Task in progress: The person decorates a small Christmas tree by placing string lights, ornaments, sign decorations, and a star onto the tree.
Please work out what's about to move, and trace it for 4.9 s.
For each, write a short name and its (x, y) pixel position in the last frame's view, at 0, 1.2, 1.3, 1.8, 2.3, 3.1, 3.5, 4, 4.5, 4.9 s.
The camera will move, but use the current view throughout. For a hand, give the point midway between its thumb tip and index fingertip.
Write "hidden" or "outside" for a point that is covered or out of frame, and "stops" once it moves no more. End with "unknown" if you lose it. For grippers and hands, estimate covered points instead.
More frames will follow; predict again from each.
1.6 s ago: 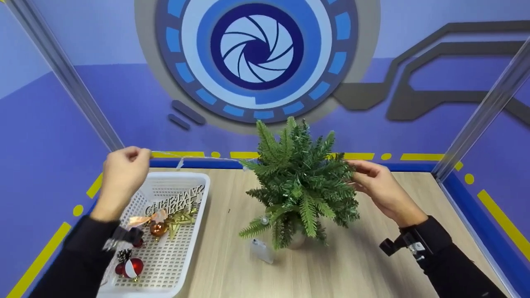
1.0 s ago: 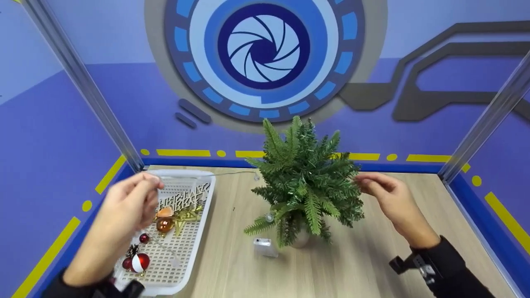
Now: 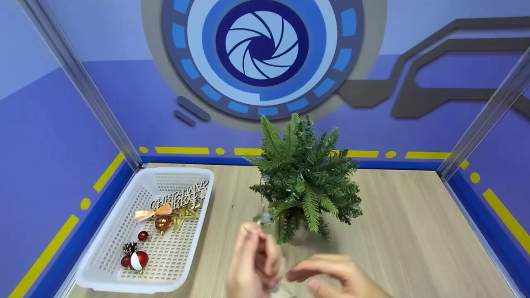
clear string lights: (264, 217) (265, 239) (267, 234) (283, 226) (295, 226) (303, 216) (304, 216) (300, 212) stops
left hand: (259, 239) (255, 214) (253, 217) (256, 215) (265, 219) (274, 220) (275, 222) (276, 224) stops
right hand: (308, 278) (336, 271) (337, 269) (366, 255) (380, 246) (386, 222) (400, 212) (403, 181) (384, 160) (366, 161)

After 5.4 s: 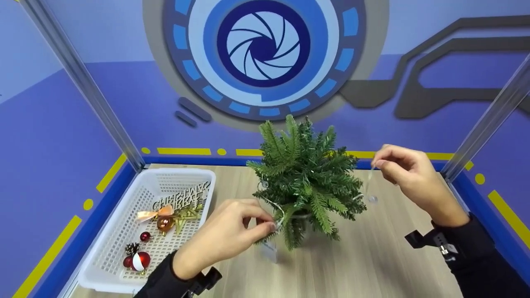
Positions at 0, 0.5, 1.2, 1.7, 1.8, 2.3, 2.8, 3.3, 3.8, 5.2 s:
clear string lights: (296, 216) (296, 214) (295, 215) (295, 214) (294, 214) (295, 214) (294, 214) (281, 211) stops
left hand: (278, 230) (278, 229) (279, 232) (278, 231) (278, 231) (279, 230) (279, 231) (270, 219) (269, 217) (268, 222)
right hand: (377, 166) (366, 157) (350, 149) (351, 149) (351, 150) (345, 142) (339, 131) (338, 130) (330, 128) (333, 129)

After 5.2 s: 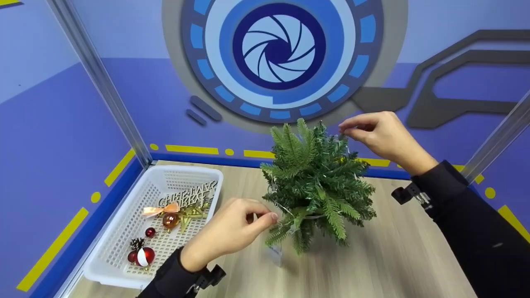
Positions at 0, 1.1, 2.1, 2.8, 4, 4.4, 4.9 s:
shiny orange ball ornament: (171, 220) (171, 220) (171, 220) (171, 220) (171, 199) (187, 197) (252, 253)
left hand: (278, 225) (261, 236) (249, 260) (166, 212) (182, 203) (197, 199) (263, 253)
right hand: (346, 134) (377, 206) (354, 250) (372, 255) (369, 259) (364, 263) (347, 282)

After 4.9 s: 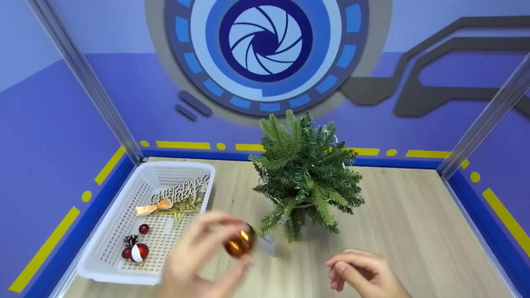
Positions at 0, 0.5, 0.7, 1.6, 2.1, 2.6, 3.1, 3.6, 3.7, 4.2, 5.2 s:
shiny orange ball ornament: (238, 240) (296, 270) (297, 269) (305, 276) (318, 270) (326, 282) (326, 273) (332, 269) (337, 273) (340, 252) (336, 240)
left hand: (252, 242) (307, 272) (308, 271) (316, 279) (324, 267) (336, 274) (337, 264) (341, 257) (340, 254) (338, 241) (332, 235)
right hand: (337, 267) (317, 263) (322, 268) (335, 254) (333, 260) (340, 267) (341, 264) (343, 258) (345, 254) (348, 236) (342, 226)

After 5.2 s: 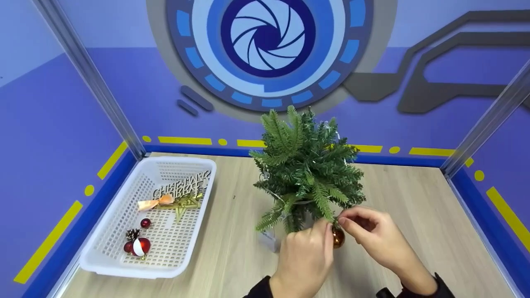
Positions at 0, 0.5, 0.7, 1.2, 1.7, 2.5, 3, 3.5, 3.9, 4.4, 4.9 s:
small dark red ball ornament: (146, 223) (146, 223) (146, 223) (146, 223) (146, 223) (146, 223) (146, 223) (146, 223) (146, 223) (150, 222) (151, 204)
left hand: (332, 232) (333, 228) (331, 226) (326, 232) (327, 237) (307, 266) (196, 195) (155, 211) (152, 226) (152, 228) (154, 215)

